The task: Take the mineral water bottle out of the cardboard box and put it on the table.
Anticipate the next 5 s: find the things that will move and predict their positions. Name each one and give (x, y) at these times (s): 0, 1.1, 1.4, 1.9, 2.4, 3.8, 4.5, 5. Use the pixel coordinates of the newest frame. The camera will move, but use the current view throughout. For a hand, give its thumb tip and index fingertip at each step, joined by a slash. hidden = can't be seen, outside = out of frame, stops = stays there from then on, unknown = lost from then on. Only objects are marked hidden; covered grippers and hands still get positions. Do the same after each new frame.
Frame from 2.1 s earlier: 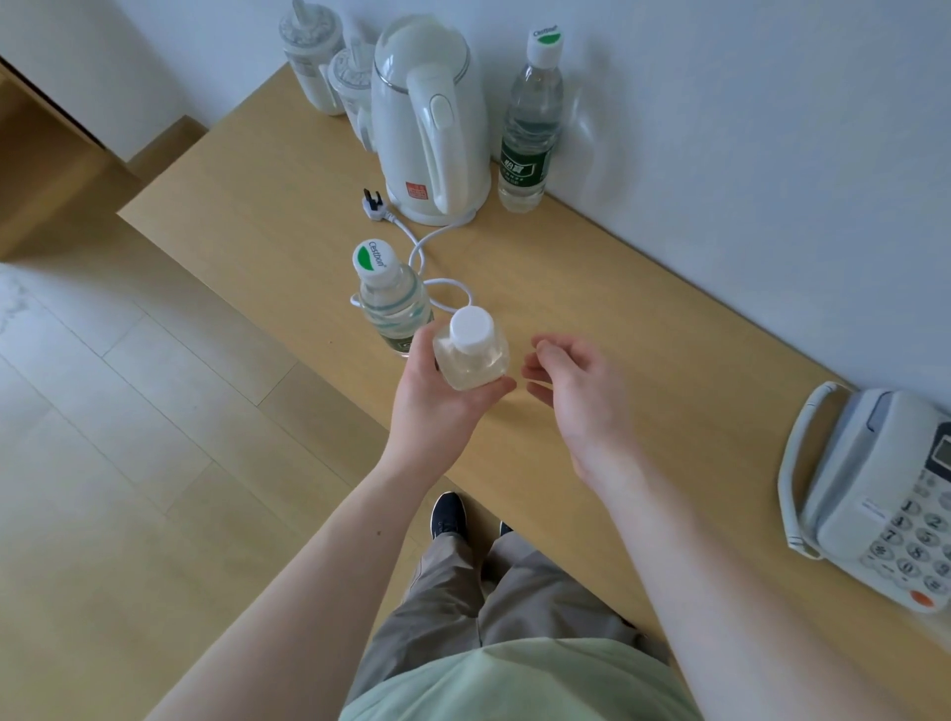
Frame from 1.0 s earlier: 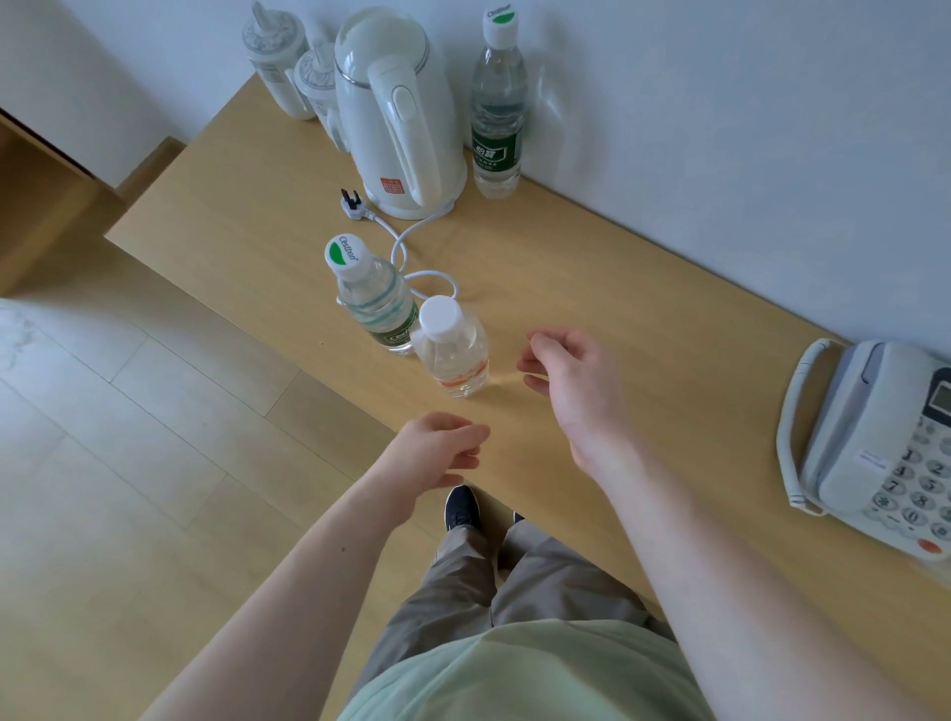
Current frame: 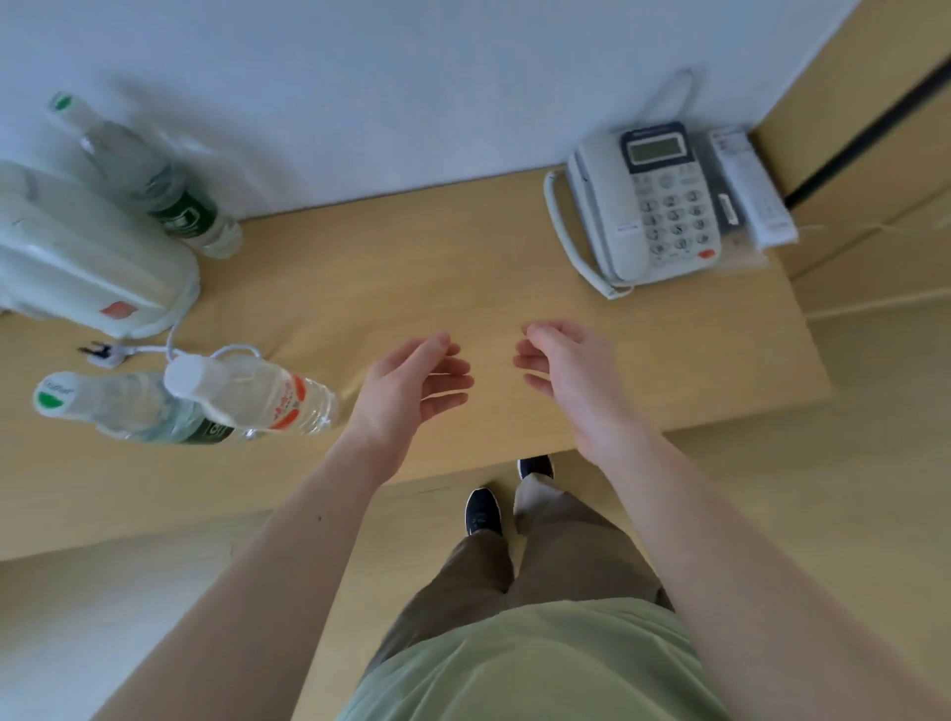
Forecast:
left hand: (445, 340)/(458, 355) outside outside outside outside outside outside outside
right hand: (532, 332)/(517, 332) outside outside outside outside outside outside outside

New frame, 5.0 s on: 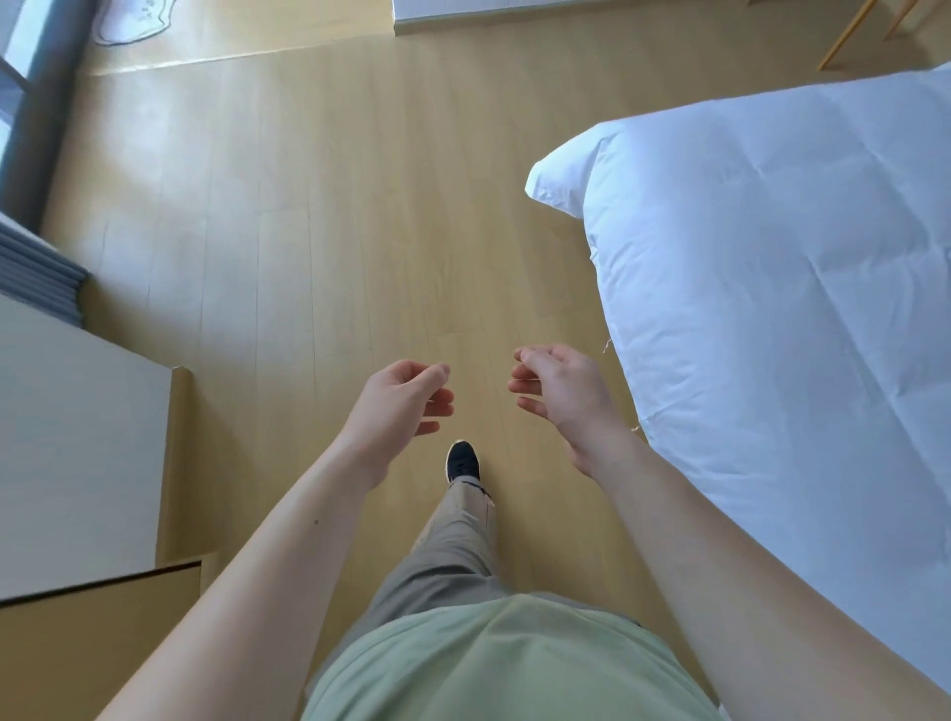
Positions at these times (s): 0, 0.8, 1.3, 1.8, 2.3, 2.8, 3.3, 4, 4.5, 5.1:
left hand: (441, 365)/(445, 380) (459, 77)/(459, 88) outside outside outside outside outside outside outside outside
right hand: (528, 354)/(513, 360) (537, 78)/(526, 82) outside outside outside outside outside outside outside outside

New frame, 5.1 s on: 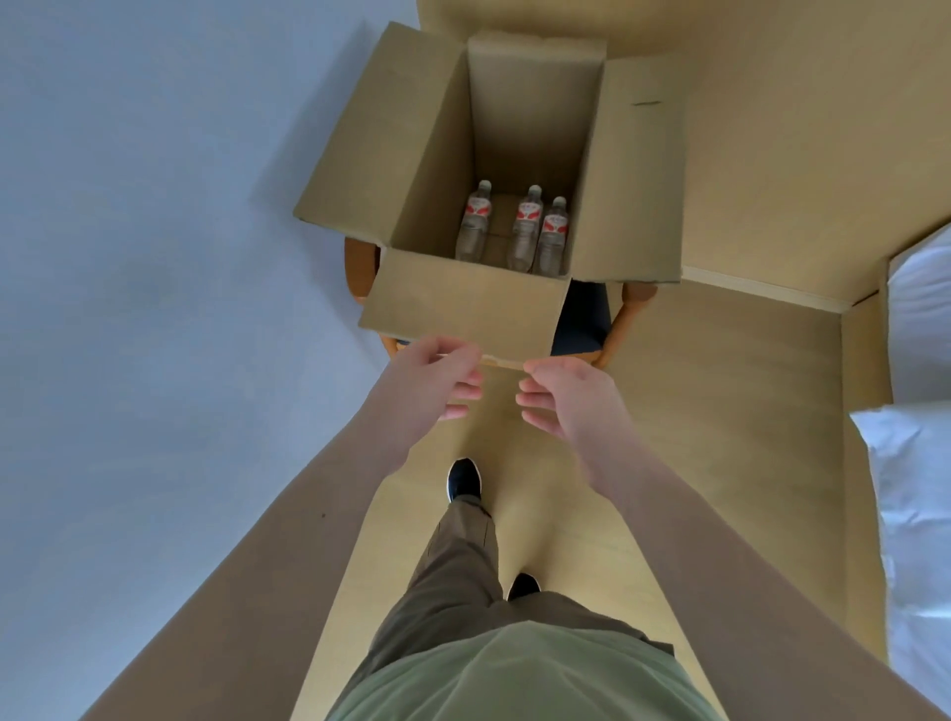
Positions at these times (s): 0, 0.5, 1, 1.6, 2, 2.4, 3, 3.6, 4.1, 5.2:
clear water bottle with red and white label: (526, 229) (526, 229) (526, 229) (526, 229) (526, 229) (526, 229) (526, 229) (525, 219) (516, 228) (514, 186)
left hand: (473, 346)/(476, 351) (467, 191)/(474, 200) (504, 150)/(508, 158) (519, 135)/(519, 141) (508, 146)/(506, 148) (490, 162)/(488, 165) (495, 180)/(493, 180) (495, 194)/(490, 198) (492, 202)/(489, 204) (473, 181)/(474, 186)
right hand: (536, 372)/(524, 370) (524, 219)/(514, 219) (551, 170)/(543, 171) (549, 147)/(542, 148) (540, 161)/(537, 160) (530, 168)/(532, 164) (526, 193)/(530, 202) (514, 214)/(539, 222) (500, 234)/(528, 231) (488, 191)/(523, 177)

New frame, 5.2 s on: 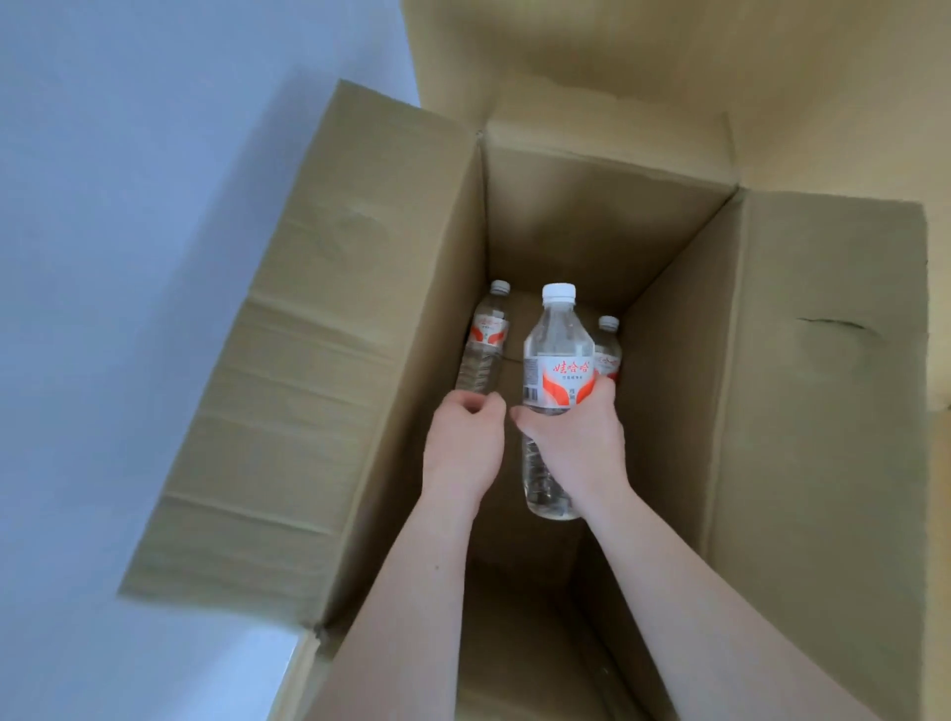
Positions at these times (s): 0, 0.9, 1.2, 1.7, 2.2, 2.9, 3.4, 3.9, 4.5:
clear water bottle with red and white label: (559, 398) (331, 624) outside outside outside outside hidden hidden hidden
left hand: (491, 392)/(491, 394) outside outside outside outside unknown
right hand: (515, 407)/(575, 372) (254, 717)/(324, 593) outside outside outside outside unknown

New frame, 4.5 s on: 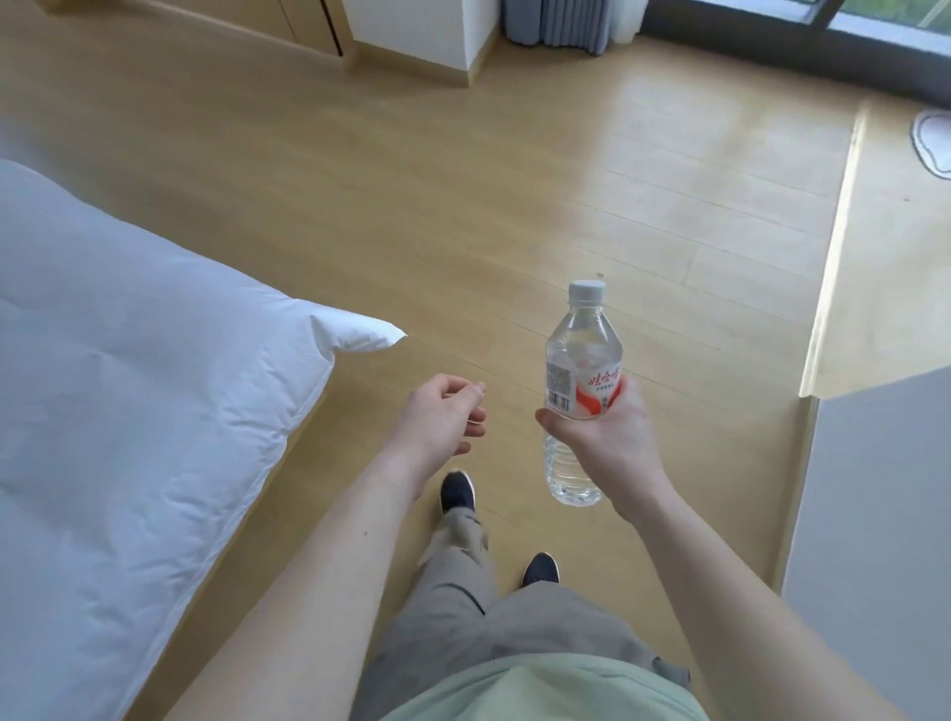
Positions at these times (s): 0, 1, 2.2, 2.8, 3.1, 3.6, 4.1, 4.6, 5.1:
clear water bottle with red and white label: (582, 392) (371, 131) outside outside outside outside outside outside outside
left hand: (474, 380)/(479, 391) (303, 166)/(313, 177) (221, 9)/(230, 15) outside outside outside outside outside outside
right hand: (537, 413)/(583, 377) (340, 159)/(372, 128) outside outside outside outside outside outside outside

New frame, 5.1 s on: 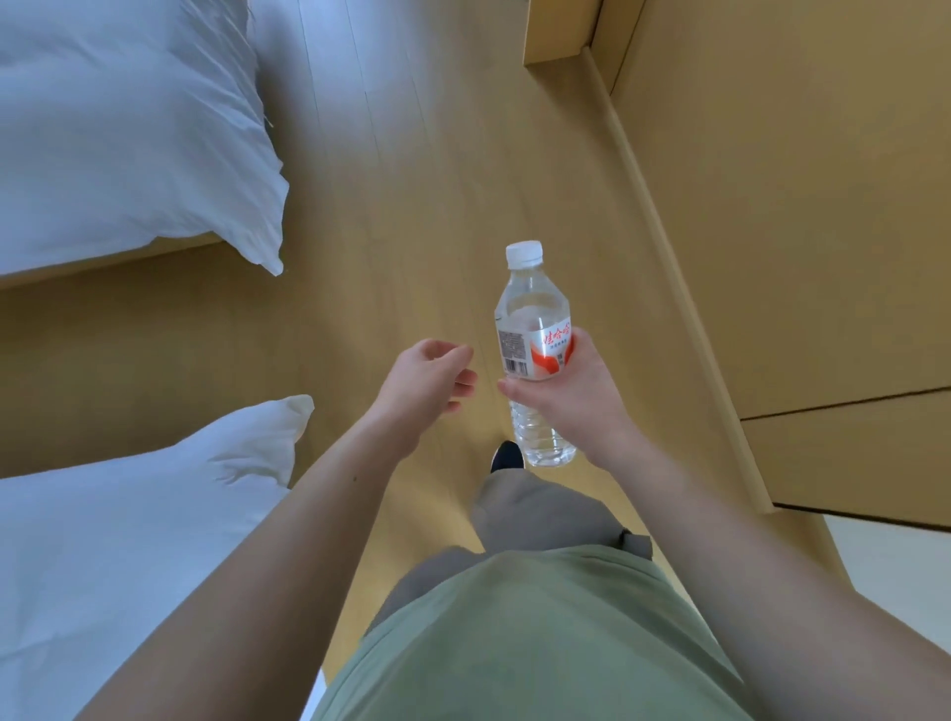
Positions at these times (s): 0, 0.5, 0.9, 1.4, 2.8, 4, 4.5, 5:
clear water bottle with red and white label: (535, 352) (451, 172) (388, 52) outside outside outside outside outside
left hand: (465, 348)/(466, 353) (382, 182)/(387, 194) (325, 62)/(333, 78) outside outside outside outside outside
right hand: (499, 381)/(536, 340) (417, 199)/(450, 169) (355, 77)/(390, 50) outside outside outside outside outside

